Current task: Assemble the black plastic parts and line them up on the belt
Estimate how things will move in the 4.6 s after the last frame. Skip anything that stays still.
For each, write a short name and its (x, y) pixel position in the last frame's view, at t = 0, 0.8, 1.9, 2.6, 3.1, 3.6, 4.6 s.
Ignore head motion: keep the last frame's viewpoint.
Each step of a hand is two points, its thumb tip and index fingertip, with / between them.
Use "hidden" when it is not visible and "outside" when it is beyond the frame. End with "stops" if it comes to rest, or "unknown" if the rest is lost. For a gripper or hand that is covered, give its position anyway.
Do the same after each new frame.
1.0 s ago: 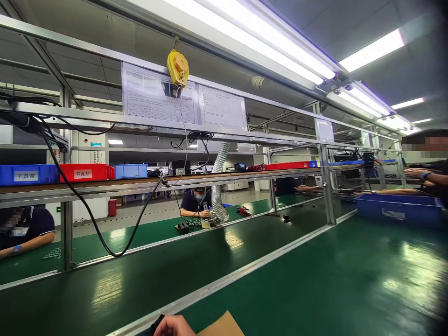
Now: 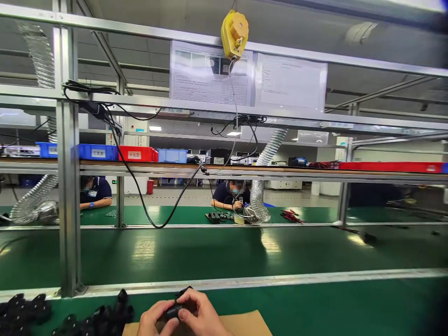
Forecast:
black plastic socket body: (171, 311) (174, 313) (37, 321) hidden hidden hidden hidden
black plastic socket body: hidden hidden hidden hidden (105, 299) (176, 332) (180, 334)
black plastic cap: hidden hidden hidden (150, 309) (199, 299) (202, 300) (188, 330)
left hand: (177, 317)/(177, 303) (177, 321)/(178, 300) (57, 306)/(54, 302) (90, 333)/(90, 323) (100, 313)/(110, 297) outside/(182, 323) outside/(187, 319)
right hand: (178, 312)/(178, 305) (181, 309)/(180, 303) (145, 329)/(133, 314) (152, 298)/(148, 292) (206, 288)/(198, 283) (206, 300)/(203, 291) outside/(188, 332)

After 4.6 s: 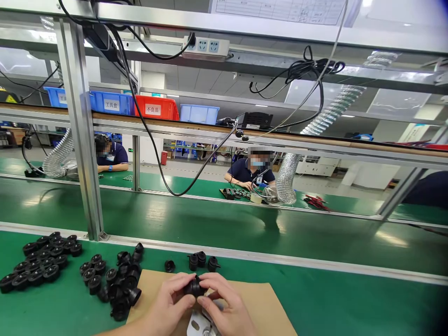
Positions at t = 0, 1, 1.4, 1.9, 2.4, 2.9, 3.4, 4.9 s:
black plastic cap: (199, 287) (202, 292) (201, 293) (201, 297) (200, 295) (203, 289) (205, 293) (203, 289)
left hand: (196, 299)/(198, 278) (196, 303)/(199, 282) (194, 303)/(197, 280) (191, 307)/(196, 280) (193, 290)/(199, 283) (194, 291)/(198, 283) (197, 304)/(199, 287) (192, 293)/(197, 282)
right hand: (202, 296)/(198, 289) (205, 302)/(198, 287) (205, 303)/(197, 289) (202, 305)/(203, 305) (206, 305)/(193, 284) (204, 297)/(197, 283) (204, 301)/(202, 288) (203, 296)/(199, 283)

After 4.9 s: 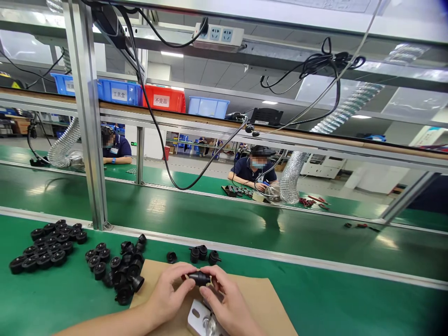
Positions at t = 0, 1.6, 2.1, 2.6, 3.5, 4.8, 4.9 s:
black plastic cap: (171, 258) (171, 258) (169, 268) (176, 286) (200, 268) (178, 288) (178, 287)
left hand: (194, 283)/(199, 273) (158, 244)/(157, 242) (108, 246)/(105, 242) (118, 238)/(116, 231) (162, 303)/(171, 274) (175, 299)/(178, 285) (174, 299)/(178, 285)
right hand: (205, 286)/(200, 273) (189, 282)/(184, 266) (171, 271)/(168, 268) (178, 287)/(175, 280) (196, 269)/(193, 262) (182, 299)/(175, 281) (182, 299)/(175, 282)

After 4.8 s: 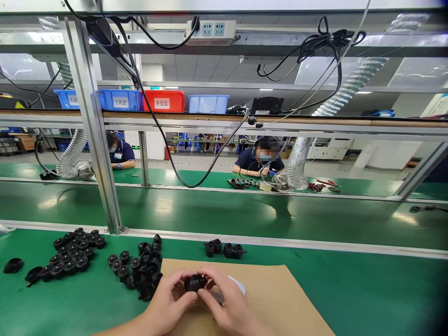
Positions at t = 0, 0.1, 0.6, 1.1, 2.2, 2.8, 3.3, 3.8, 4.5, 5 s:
black plastic socket body: (190, 284) (190, 283) (190, 284) (191, 286) (190, 287) (191, 292) (193, 293) (189, 288) hidden hidden
black plastic cap: (200, 282) (200, 281) (200, 282) (201, 286) (201, 286) (203, 290) (203, 295) (198, 284) hidden hidden
black plastic cap: hidden hidden hidden hidden hidden hidden hidden hidden (155, 242) (167, 241)
left hand: (198, 293)/(198, 280) (197, 293)/(198, 280) (197, 294)/(199, 279) (199, 297)/(198, 280) (195, 297)/(197, 280) (198, 302)/(199, 285) (197, 301)/(199, 287) (187, 293)/(194, 284) (129, 248)/(140, 243) (120, 259)/(134, 252)
right hand: (204, 292)/(196, 276) (205, 292)/(196, 277) (205, 293)/(196, 275) (207, 297)/(195, 282) (202, 294)/(199, 283) (204, 296)/(201, 292) (208, 285)/(207, 297) (198, 283)/(194, 282) (175, 248)/(165, 240) (164, 248)/(162, 239)

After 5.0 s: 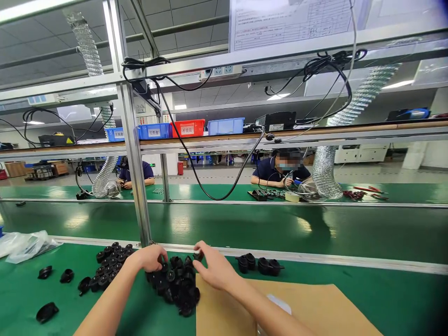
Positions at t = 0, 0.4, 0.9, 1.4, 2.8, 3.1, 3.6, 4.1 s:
black plastic socket body: (161, 261) (164, 261) (229, 304) (231, 298) (227, 300) (228, 296) (227, 299) (229, 300)
black plastic cap: hidden (257, 271) (254, 272) (242, 291) (240, 298) (238, 297) (238, 299) (240, 301)
black plastic cap: (199, 254) (223, 261) stops
left hand: (157, 271)/(168, 265) (164, 268)/(169, 262) (231, 314)/(229, 307) (239, 313)/(235, 300) (238, 310)/(236, 290) (236, 306)/(234, 288) (237, 309)/(233, 290) (236, 310)/(233, 289)
right hand: (198, 261)/(195, 252) (259, 263)/(254, 260) (257, 268)/(248, 260) (244, 300)/(236, 287) (244, 308)/(232, 293) (252, 300)/(234, 284) (247, 309)/(235, 291) (253, 301)/(237, 287)

